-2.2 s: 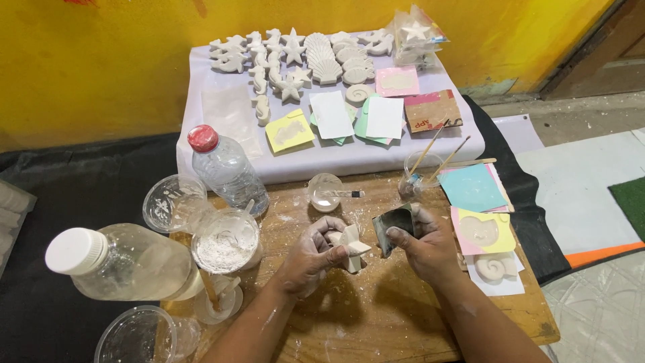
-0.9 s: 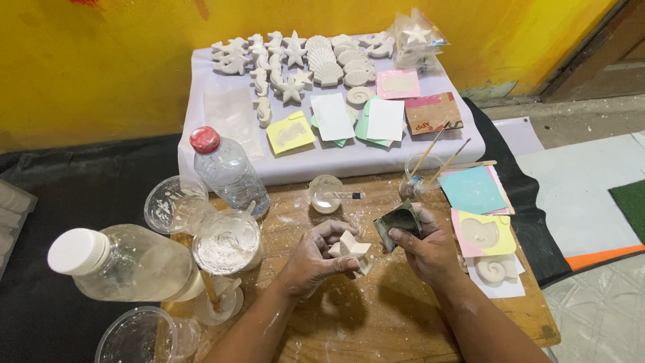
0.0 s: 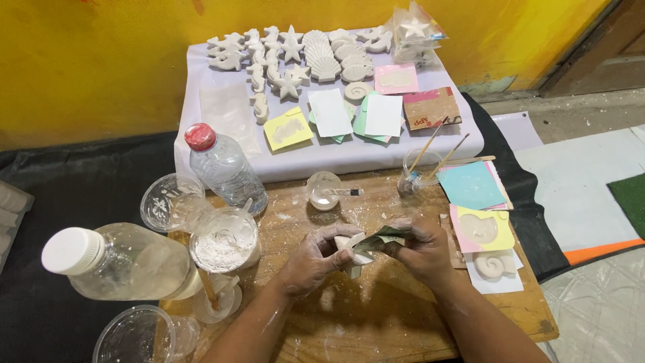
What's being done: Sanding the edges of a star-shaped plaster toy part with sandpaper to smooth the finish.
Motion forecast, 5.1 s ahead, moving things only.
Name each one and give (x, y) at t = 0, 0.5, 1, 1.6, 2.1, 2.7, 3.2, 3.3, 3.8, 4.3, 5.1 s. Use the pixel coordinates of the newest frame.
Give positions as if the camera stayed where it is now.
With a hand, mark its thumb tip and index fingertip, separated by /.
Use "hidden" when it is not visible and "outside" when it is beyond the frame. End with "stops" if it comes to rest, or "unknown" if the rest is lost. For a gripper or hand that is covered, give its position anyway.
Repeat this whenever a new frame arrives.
dark folded sandpaper: (382, 239) (386, 233) (382, 236) (386, 225) (377, 233) (378, 246) (389, 237) (388, 243) (380, 242) (382, 221) (381, 228)
left hand: (356, 253)/(360, 232) (350, 247)/(356, 234) (347, 250)/(354, 240) (348, 250)/(357, 243) (348, 249)/(359, 242) (346, 248)/(357, 246) (345, 246)/(358, 238) (345, 249)/(359, 243) (343, 247)/(357, 242) (342, 242)/(352, 236) (343, 240)/(350, 226)
right hand: (374, 248)/(380, 229) (383, 238)/(388, 224) (381, 241)/(382, 238) (379, 238)/(381, 224) (376, 241)/(377, 232) (375, 252)/(383, 240) (388, 242)/(399, 231) (386, 246)/(396, 240) (381, 246)/(389, 242) (385, 226)/(376, 216) (367, 245)/(379, 208)

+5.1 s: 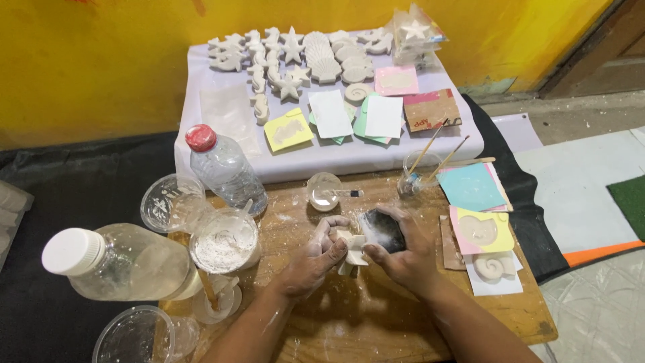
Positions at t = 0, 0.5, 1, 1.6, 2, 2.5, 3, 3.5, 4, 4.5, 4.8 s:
white plaster starfish: (352, 251) (353, 252) (351, 257) (351, 258) (351, 240) (354, 240) (360, 244) (356, 246) (345, 230) (334, 224) (328, 219)
dark folded sandpaper: (382, 230) (381, 229) (386, 223) (388, 225) (401, 217) (404, 219) (413, 226) (406, 221) (400, 215) (390, 219) (380, 225)
left hand: (344, 242)/(351, 228) (344, 245)/(340, 224) (342, 246)/(357, 236) (344, 247)/(357, 235) (356, 249)/(343, 219) (360, 258)/(352, 229) (356, 252)/(354, 229) (356, 256)/(355, 231) (350, 245)/(340, 224) (327, 223)/(335, 214) (318, 222)/(326, 211)
right hand: (368, 247)/(380, 210) (364, 257)/(381, 208) (381, 233)/(387, 203) (382, 228)/(386, 203) (394, 220)/(414, 189) (398, 223)/(409, 215) (406, 221)/(402, 218) (399, 215)/(389, 220) (385, 218)/(390, 217) (391, 208)/(389, 205) (382, 228)/(392, 203)

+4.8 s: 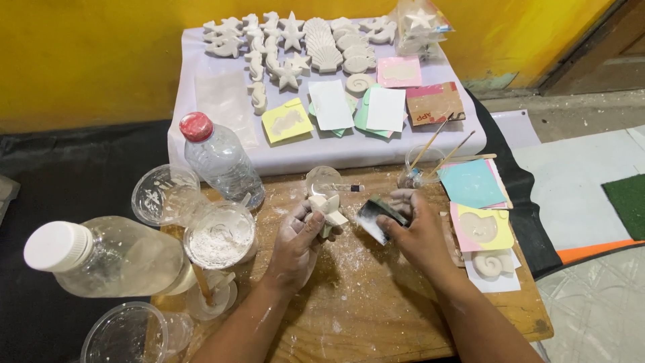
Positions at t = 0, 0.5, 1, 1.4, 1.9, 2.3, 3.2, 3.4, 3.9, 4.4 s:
white plaster starfish: (328, 213) (347, 231) (351, 240) (354, 240) (360, 235) (361, 227) (362, 231) (359, 235) (351, 237) (349, 238)
dark folded sandpaper: (379, 219) (370, 240) (363, 240) (354, 245) (348, 241) (343, 229) (345, 237) stops
left hand: (317, 216)/(325, 204) (354, 262)/(344, 214) (359, 269)/(349, 224) (358, 268)/(351, 214) (350, 266)/(339, 220) (345, 257)/(340, 215) (336, 242)/(338, 236) (334, 242)/(336, 225) (331, 239)/(330, 237) (325, 253)/(323, 236)
right hand: (381, 223)/(392, 197) (368, 238)/(368, 231) (369, 232)/(370, 224) (364, 264)/(366, 231) (370, 248)/(376, 233) (368, 242)/(387, 234) (374, 243)/(397, 238) (368, 247)/(391, 241) (358, 254)/(380, 242) (359, 253)/(365, 237)

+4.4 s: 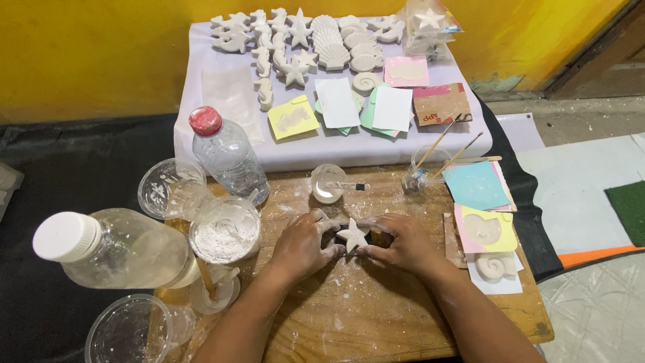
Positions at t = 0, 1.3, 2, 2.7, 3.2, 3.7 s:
left hand: (327, 251)/(327, 234) (343, 259)/(338, 222) (342, 232)/(340, 221) (338, 220)/(342, 223) (328, 239)/(342, 225) (351, 233)/(344, 235)
right hand: (362, 252)/(369, 236) (371, 254)/(374, 227) (376, 228)/(376, 224) (383, 216)/(383, 220) (380, 225)/(389, 237) (377, 222)/(383, 228)

